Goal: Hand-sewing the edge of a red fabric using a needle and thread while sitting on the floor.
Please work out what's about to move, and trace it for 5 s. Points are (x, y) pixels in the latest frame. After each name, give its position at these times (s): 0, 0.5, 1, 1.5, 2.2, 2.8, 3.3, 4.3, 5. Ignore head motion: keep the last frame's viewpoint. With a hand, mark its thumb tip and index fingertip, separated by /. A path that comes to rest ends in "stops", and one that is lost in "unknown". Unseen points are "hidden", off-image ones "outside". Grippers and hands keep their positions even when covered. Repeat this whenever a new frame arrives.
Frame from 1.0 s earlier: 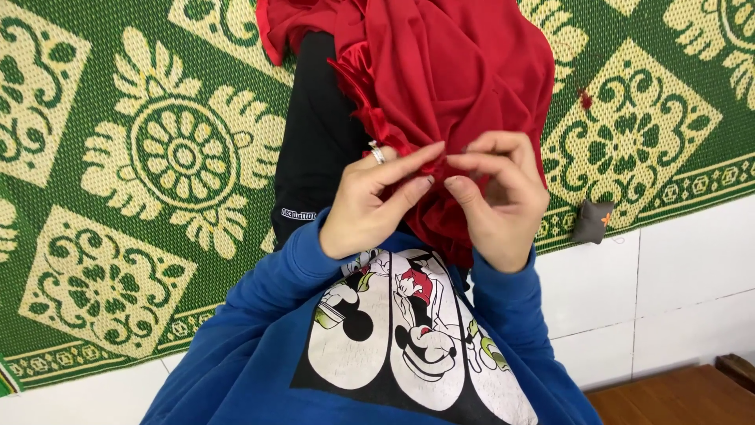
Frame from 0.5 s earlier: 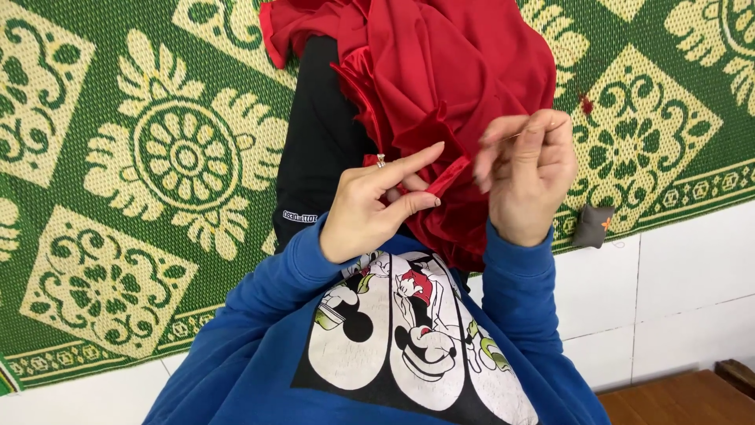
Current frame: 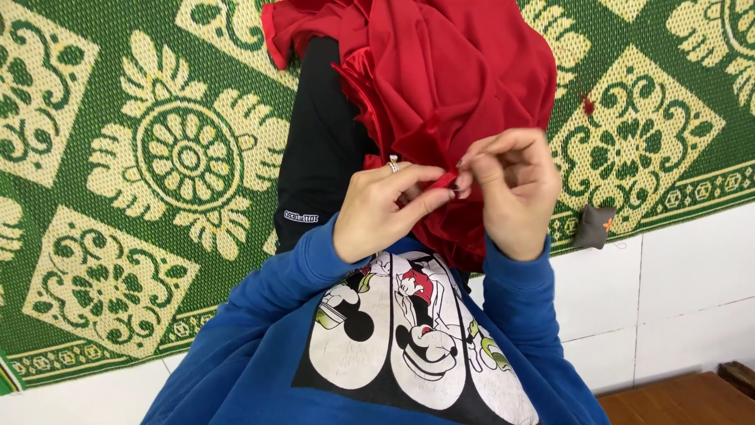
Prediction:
sewing needle with thread: (466, 161) (465, 148) (453, 174) (434, 189) stops
left hand: (446, 195)/(446, 175) (435, 183)/(431, 181) (433, 186)/(429, 137) (420, 178)/(421, 147) (417, 183)/(420, 159) (421, 189)/(419, 153) (418, 189)/(418, 155) (412, 179)/(410, 151) (414, 188)/(412, 149)
right hand: (477, 148)/(493, 151) (479, 138)/(488, 144) (463, 170)/(467, 175) (438, 193)/(438, 181) (440, 201)/(433, 186) (435, 203)/(433, 192) (437, 196)/(434, 191) (432, 192)/(432, 188) (441, 188)/(435, 191)

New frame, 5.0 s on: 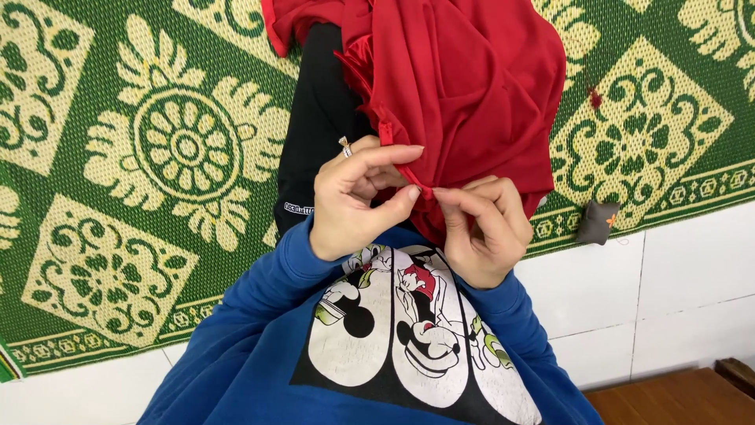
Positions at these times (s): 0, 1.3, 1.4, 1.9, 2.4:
sewing needle with thread: (432, 192) (431, 203) (431, 199) (426, 191) (450, 170)
left hand: (417, 188)/(415, 148) (433, 205)/(432, 154) (433, 199)/(436, 154) (418, 179)/(428, 147) (427, 185)/(437, 154)
right hand: (444, 188)/(438, 192) (431, 189)/(440, 202) (433, 188)/(441, 202) (426, 188)/(436, 188) (440, 175)/(455, 170)

